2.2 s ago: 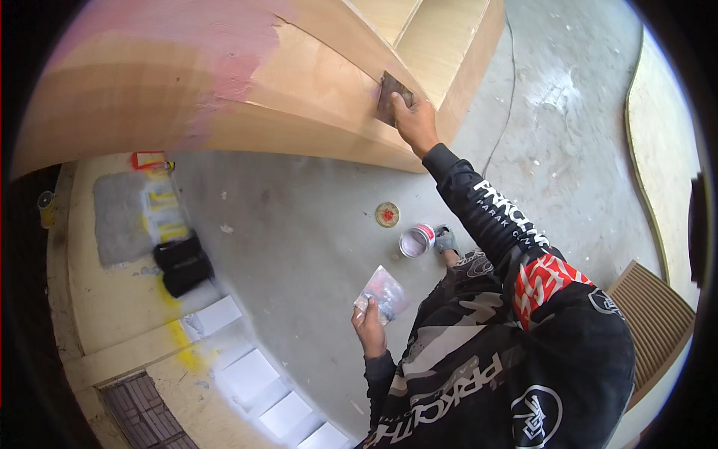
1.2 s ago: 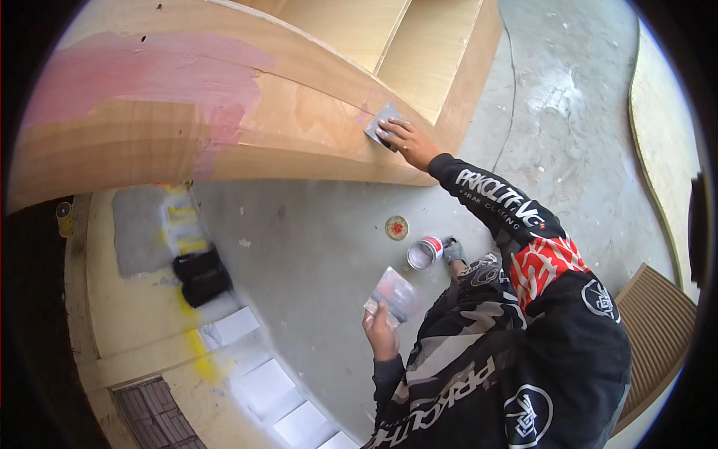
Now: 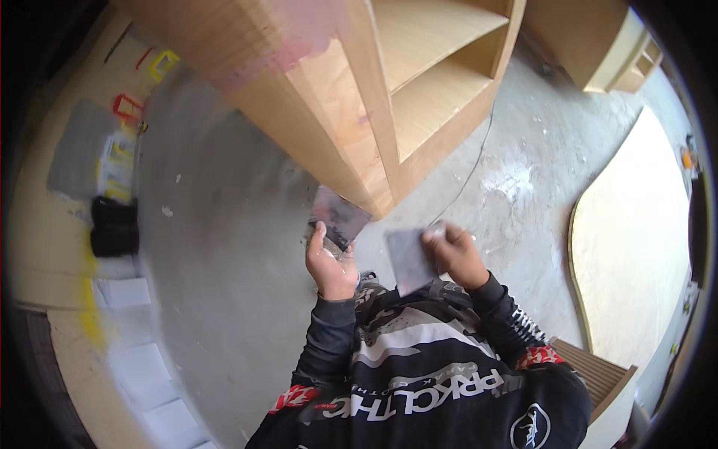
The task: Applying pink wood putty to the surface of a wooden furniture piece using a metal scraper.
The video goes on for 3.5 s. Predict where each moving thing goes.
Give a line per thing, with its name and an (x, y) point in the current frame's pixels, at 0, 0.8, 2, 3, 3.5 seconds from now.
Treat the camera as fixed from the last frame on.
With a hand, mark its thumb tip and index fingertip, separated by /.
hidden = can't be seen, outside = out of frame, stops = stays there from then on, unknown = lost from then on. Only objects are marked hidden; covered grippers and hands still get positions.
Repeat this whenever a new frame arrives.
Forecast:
dark metal scraper: (412, 259) (353, 230) (288, 267) (348, 248) (328, 203)
pink-stained metal scraper: (338, 219) (326, 252) (250, 225) (279, 193) (286, 197)
left hand: (326, 227)/(328, 218) (310, 251)/(317, 245) (241, 233)/(248, 227) (268, 201)/(269, 193) (276, 209)/(284, 196)
right hand: (428, 234)/(420, 236) (342, 242)/(340, 226) (290, 249)/(300, 253) (347, 223)/(343, 228) (337, 198)/(339, 197)

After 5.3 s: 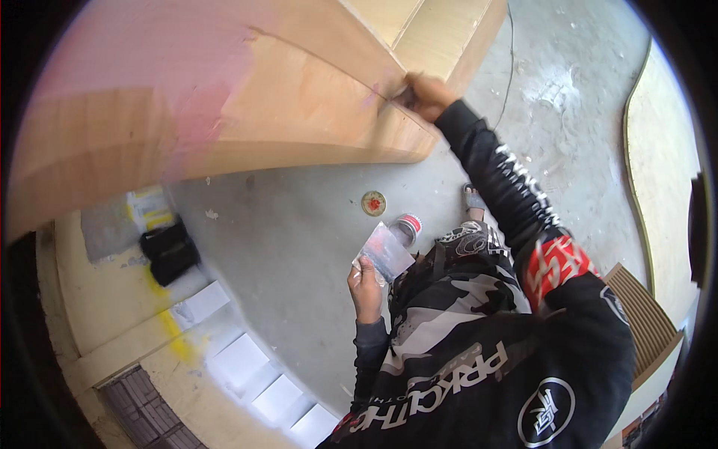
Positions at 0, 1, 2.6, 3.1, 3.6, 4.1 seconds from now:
dark metal scraper: (402, 95) (460, 141) (341, 243) (308, 266) (328, 266) (348, 326)
pink-stained metal scraper: (384, 254) (326, 288) (280, 271) (288, 266) (291, 268) (336, 299)
left hand: (360, 257)/(373, 253) (311, 290)/(321, 285) (270, 271)/(278, 261) (274, 266)/(282, 259) (276, 273)/(289, 263) (315, 295)/(331, 290)
right hand: (402, 78)/(398, 81) (452, 146)/(457, 139) (331, 239)/(335, 229) (321, 281)/(307, 271) (334, 280)/(323, 266) (363, 339)/(342, 330)

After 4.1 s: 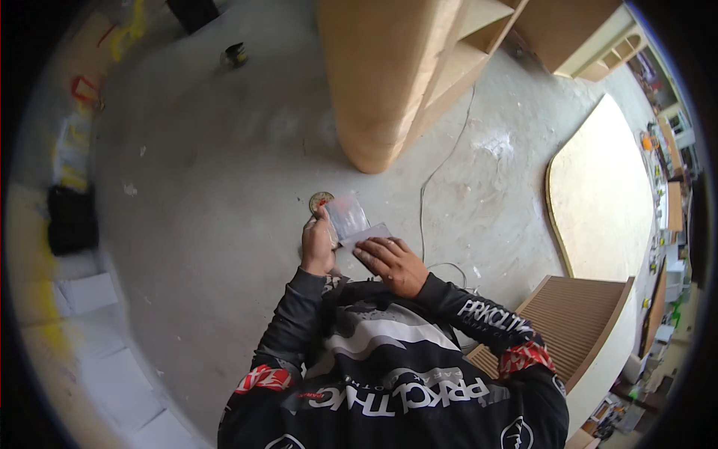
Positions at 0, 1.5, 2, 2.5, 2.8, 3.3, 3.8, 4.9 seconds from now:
dark metal scraper: (368, 239) (434, 225) (442, 244) (449, 240) (450, 236) (473, 222) (429, 267) (426, 266)
pink-stained metal scraper: (344, 217) (375, 269) (446, 266) (444, 265) (425, 231) (446, 244) (408, 215) (422, 248)
left hand: (320, 206)/(337, 208) (359, 250)/(368, 248) (441, 293)/(465, 281) (437, 286)/(462, 274) (414, 254)/(424, 234) (429, 260)/(444, 237) (411, 244)/(414, 216) (416, 267)/(433, 249)
right hand: (380, 264)/(360, 243) (432, 235)/(429, 223) (428, 256)/(426, 251) (431, 257)/(422, 256) (468, 228)/(454, 235) (489, 226)/(476, 226) (452, 242)/(446, 242) (422, 259)/(414, 275)

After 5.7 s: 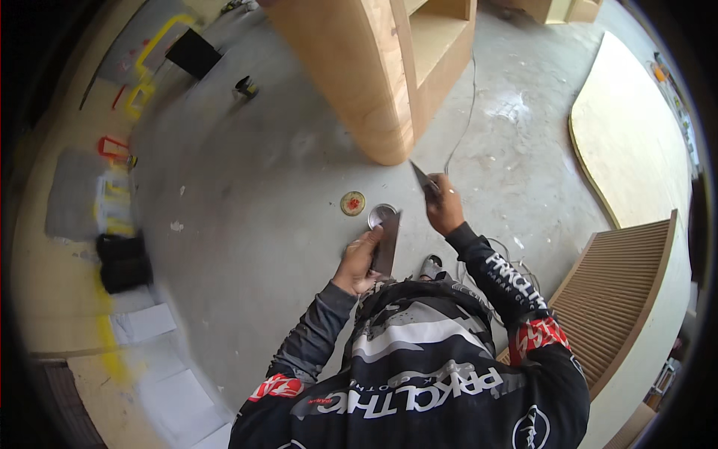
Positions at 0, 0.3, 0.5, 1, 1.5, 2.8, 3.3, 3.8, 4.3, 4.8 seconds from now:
dark metal scraper: (424, 181) (380, 253) (424, 191) (434, 190) (412, 249) (440, 232) (392, 214) (391, 216) (391, 218) (384, 215)
pink-stained metal scraper: (385, 245) (358, 225) (366, 232) (350, 218) (373, 181) (387, 220) (325, 194) (367, 188) (373, 182) (378, 189)
left hand: (376, 228)/(388, 234) (337, 213)/(345, 215) (345, 213)/(356, 213) (340, 220)/(335, 207) (370, 192)/(369, 178) (381, 206)/(391, 196) (322, 190)/(327, 187) (365, 186)/(368, 183) (372, 180)/(375, 178) (379, 185)/(383, 185)
right hand: (429, 192)/(429, 180) (404, 262)/(390, 247) (429, 206)/(420, 195) (433, 186)/(432, 182) (408, 227)/(401, 242) (431, 226)/(437, 223) (394, 212)/(401, 215) (384, 225)/(388, 220) (385, 222)/(387, 222) (385, 225)/(385, 216)

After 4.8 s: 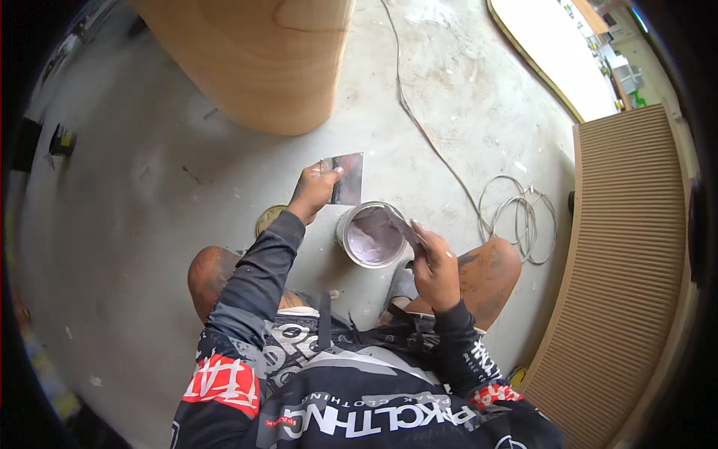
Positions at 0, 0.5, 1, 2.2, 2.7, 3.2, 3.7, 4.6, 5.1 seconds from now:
dark metal scraper: (405, 230) (449, 254) (344, 243) (308, 227) (317, 184) (385, 214) (383, 194) (400, 209) hidden
pink-stained metal scraper: (341, 180) (383, 216) (271, 188) (255, 183) (261, 188) (281, 174) (333, 223) (341, 224) hidden
left hand: (340, 171)/(347, 167) (361, 194)/(389, 194) (238, 175)/(259, 162) (234, 177)/(244, 168) (239, 176)/(254, 166) (260, 169)/(270, 145) (320, 192)/(341, 202) (320, 205)/(339, 196) unknown
right hand: (420, 252)/(411, 232) (443, 272)/(454, 258) (353, 243)/(329, 226) (311, 239)/(304, 228) (341, 207)/(311, 181) (393, 229)/(386, 205) (404, 212)/(402, 193) (440, 260)/(395, 224) unknown

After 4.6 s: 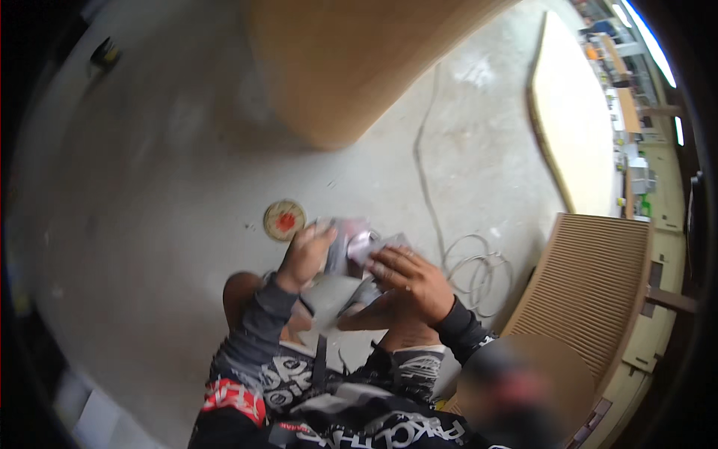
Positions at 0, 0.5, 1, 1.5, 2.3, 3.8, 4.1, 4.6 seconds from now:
dark metal scraper: (379, 251) (550, 415) hidden hidden (624, 409) hidden hidden (664, 271)
pink-stained metal scraper: (342, 246) (406, 384) hidden hidden hidden hidden hidden hidden
left hand: (334, 231)/(346, 228) (363, 370)/(431, 333) unknown
right hand: (392, 286)/(373, 259) outside unknown

